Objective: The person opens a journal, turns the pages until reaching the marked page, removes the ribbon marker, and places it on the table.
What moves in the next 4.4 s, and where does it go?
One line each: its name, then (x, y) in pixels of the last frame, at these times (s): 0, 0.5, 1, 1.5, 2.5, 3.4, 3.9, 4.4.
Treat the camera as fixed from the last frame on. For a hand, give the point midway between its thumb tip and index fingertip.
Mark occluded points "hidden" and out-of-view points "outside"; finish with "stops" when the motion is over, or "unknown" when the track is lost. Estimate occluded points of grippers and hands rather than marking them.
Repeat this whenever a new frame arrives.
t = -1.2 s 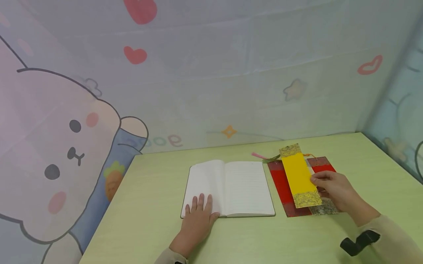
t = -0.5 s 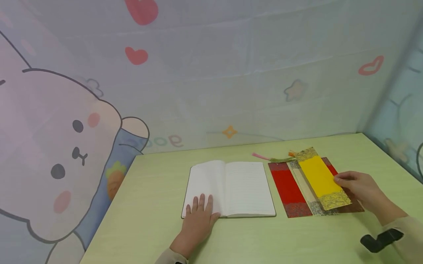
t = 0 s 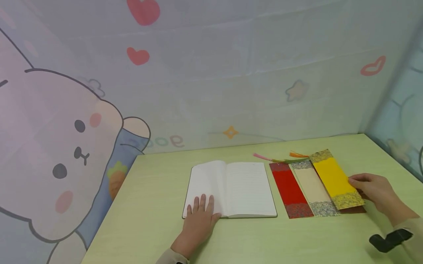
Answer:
yellow bookmark with tassel: (336, 180) (350, 178) (361, 182) stops
brown journal: (229, 191) (229, 191) (229, 191) (229, 190) (230, 187) (243, 186) (250, 186) hidden
left hand: (214, 201) (214, 200) (213, 199) (211, 201) (203, 198) (220, 187) (238, 204) unknown
right hand: (339, 176) (354, 175) (367, 178) (371, 181) (338, 174) (300, 185) (281, 188) unknown

